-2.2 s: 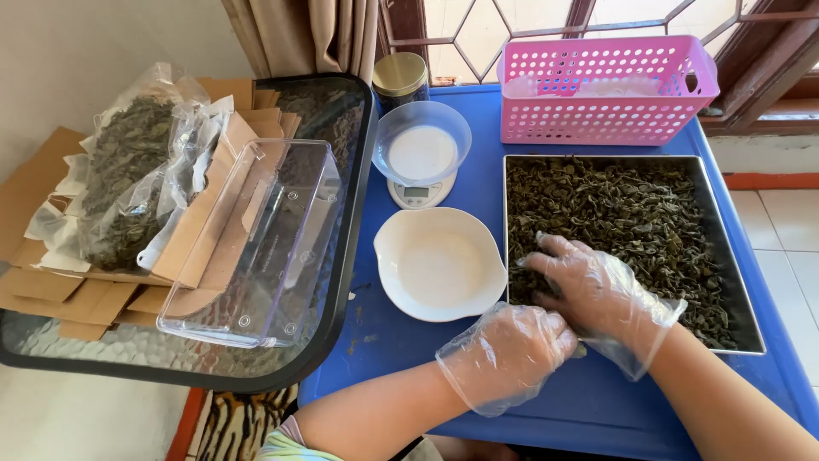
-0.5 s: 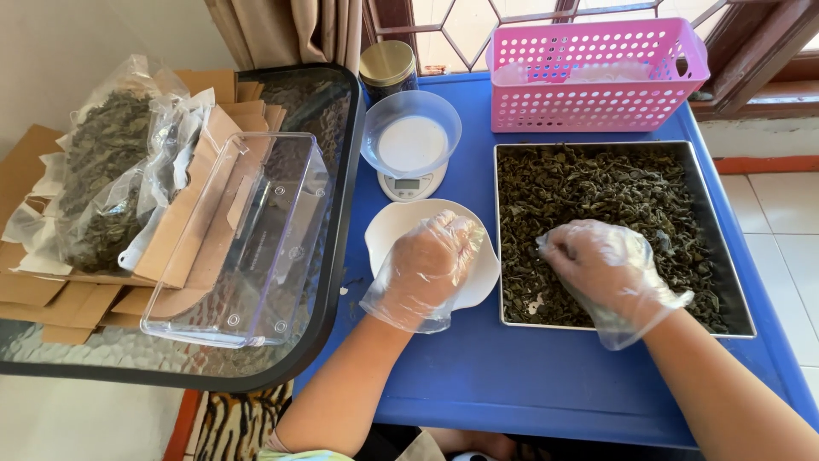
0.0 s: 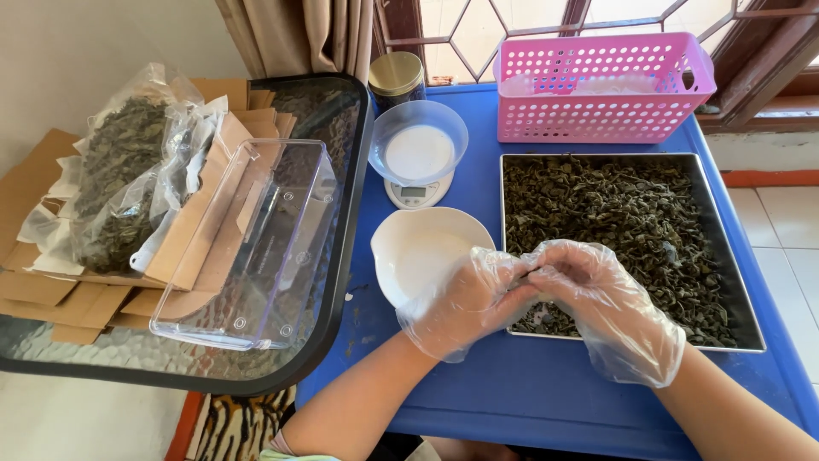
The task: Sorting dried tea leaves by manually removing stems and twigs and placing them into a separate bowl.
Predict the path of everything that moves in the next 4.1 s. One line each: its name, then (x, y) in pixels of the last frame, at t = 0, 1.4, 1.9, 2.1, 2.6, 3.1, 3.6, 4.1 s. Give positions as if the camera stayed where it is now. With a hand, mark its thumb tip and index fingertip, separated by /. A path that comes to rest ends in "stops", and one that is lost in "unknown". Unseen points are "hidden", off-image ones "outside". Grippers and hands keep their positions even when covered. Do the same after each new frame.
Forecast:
short dark tea stem: (526, 274) (413, 276) stops
round dark tea clump: hidden (523, 280) hidden hidden hidden (440, 256) stops
left hand: (541, 287)/(525, 286) (534, 285)/(521, 272) (446, 267)/(451, 253) (453, 261)/(447, 248) (507, 268)/(505, 256) (528, 278)/(532, 272) (457, 260)/(463, 233) (476, 251)/(476, 225)
right hand: (514, 265)/(518, 263) (516, 272)/(527, 269) (598, 246)/(575, 242) (561, 260)/(563, 248) (564, 252)/(560, 256) (538, 276)/(537, 280) (600, 241)/(612, 239) (606, 240)/(601, 243)

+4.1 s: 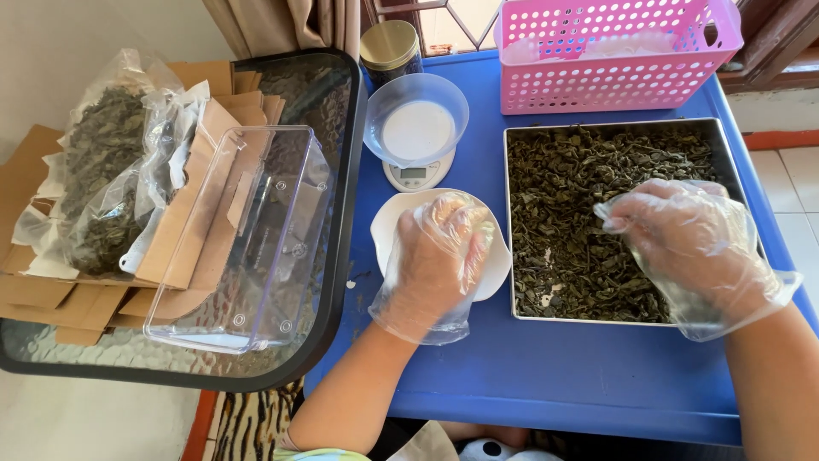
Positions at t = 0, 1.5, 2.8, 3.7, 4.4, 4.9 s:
thin straight tea stem: hidden hidden (490, 239) (530, 259) (468, 259) (468, 259)
left hand: (478, 235)/(477, 208) (456, 236)/(455, 207) (487, 243)/(463, 271) (537, 273)/(528, 277) (457, 231)/(453, 212) (620, 383)/(587, 318)
right hand: (618, 218)/(612, 221) (571, 255)/(600, 258) (567, 238)/(562, 226) (541, 264)/(535, 268) (619, 202)/(652, 226) (603, 261)/(705, 193)

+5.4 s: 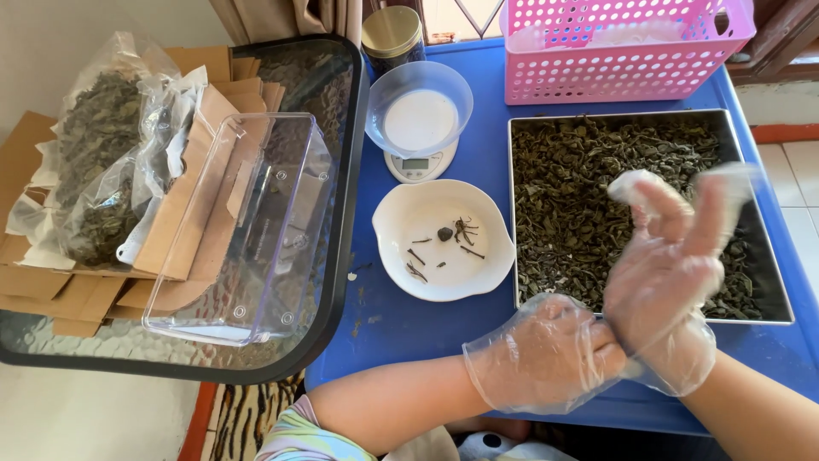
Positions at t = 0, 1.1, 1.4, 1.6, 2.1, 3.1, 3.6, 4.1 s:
thin brown tea twig: hidden hidden (544, 232) (548, 228) (546, 254) hidden hidden hidden
slender dark tea stem: hidden hidden hidden hidden hidden hidden (557, 233) (533, 248)
left hand: (628, 354)/(602, 355) (603, 374)/(609, 351) (604, 377)/(604, 354) (604, 346)/(598, 319) (541, 258)/(553, 254) (487, 238)/(481, 216) (540, 258)/(524, 240) (529, 259)/(535, 239)
right hand: (686, 258)/(685, 190) (565, 244)/(554, 217) (556, 250)/(548, 239) (554, 238)/(547, 224) (561, 259)/(549, 244) (567, 246)/(556, 238) (567, 234)/(567, 231) (575, 224)/(570, 215)

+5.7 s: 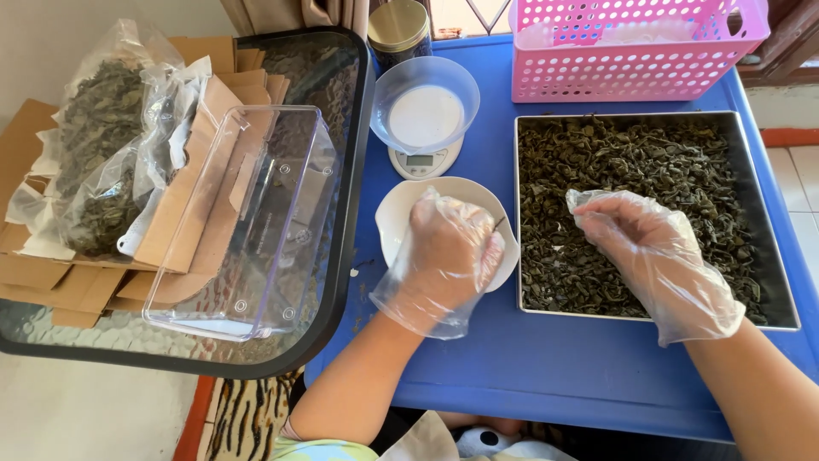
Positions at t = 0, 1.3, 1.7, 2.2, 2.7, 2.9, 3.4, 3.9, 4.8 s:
slender dark tea stem: (498, 224) (465, 241) (465, 241) (465, 241) (465, 241) (465, 241) hidden hidden hidden
left hand: (498, 238)/(477, 241) (542, 300)/(548, 306) (535, 301)/(538, 312) (533, 296)/(537, 308) (547, 289)/(545, 293) (558, 270)/(558, 239) (547, 258)/(533, 271) (458, 234)/(457, 238) (534, 261)/(531, 268)
right hand: (584, 226)/(574, 218) (613, 220)/(599, 206) (629, 216)/(613, 197) (620, 219)/(614, 214) (611, 214)/(609, 212) (591, 234)/(587, 235) (576, 253)/(566, 246) (629, 211)/(642, 166) (574, 276)/(558, 245)

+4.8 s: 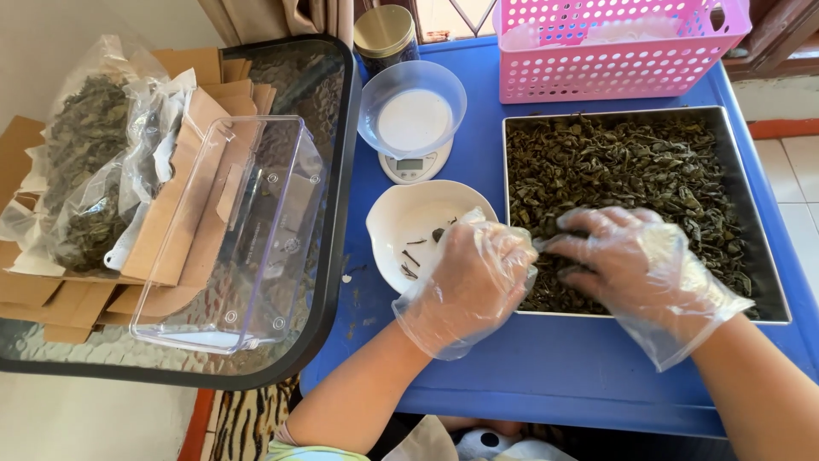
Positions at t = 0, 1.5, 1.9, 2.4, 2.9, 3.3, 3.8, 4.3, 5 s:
long bent tea stem: hidden (601, 234) (591, 218) (535, 264) (502, 243) (476, 237) (445, 229) (417, 223) (417, 223)
left hand: (521, 261)/(518, 268) (506, 284)/(514, 288) (524, 270)/(520, 266) (538, 273)/(541, 235) (495, 250)/(501, 218) (453, 230)/(449, 198) (464, 236)/(471, 194) (527, 258)/(526, 227) (541, 271)/(551, 239)
right hand: (564, 274)/(548, 243) (617, 239)/(604, 234) (601, 224)/(594, 214) (557, 270)/(545, 259) (572, 247)/(559, 227) (627, 207)/(621, 202) (613, 227)/(606, 219) (590, 232)/(586, 223) (551, 265)/(553, 255)

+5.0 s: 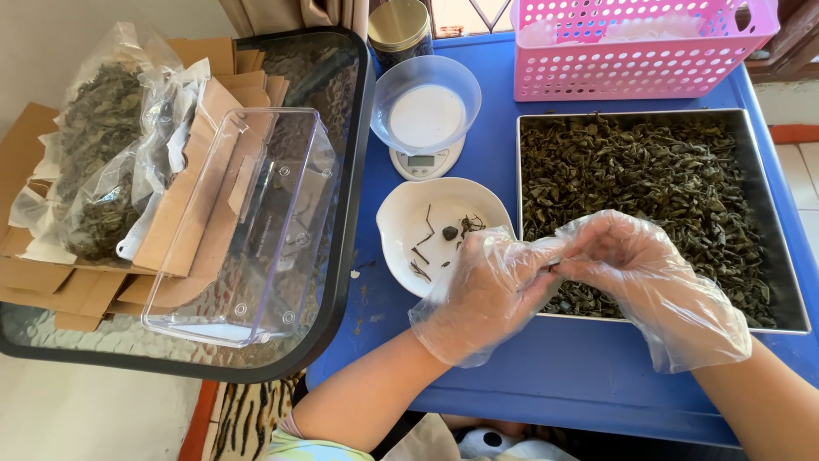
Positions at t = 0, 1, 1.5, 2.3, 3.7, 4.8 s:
left hand: (554, 272)/(566, 240) (438, 222)/(475, 198) (546, 270)/(523, 288) (542, 311)/(552, 320) (545, 315)/(554, 321) (549, 312)/(557, 323)
right hand: (564, 266)/(567, 256) (619, 198)/(607, 186) (634, 220)/(596, 197) (602, 256)/(574, 231) (572, 250)/(546, 233) (578, 256)/(581, 260)

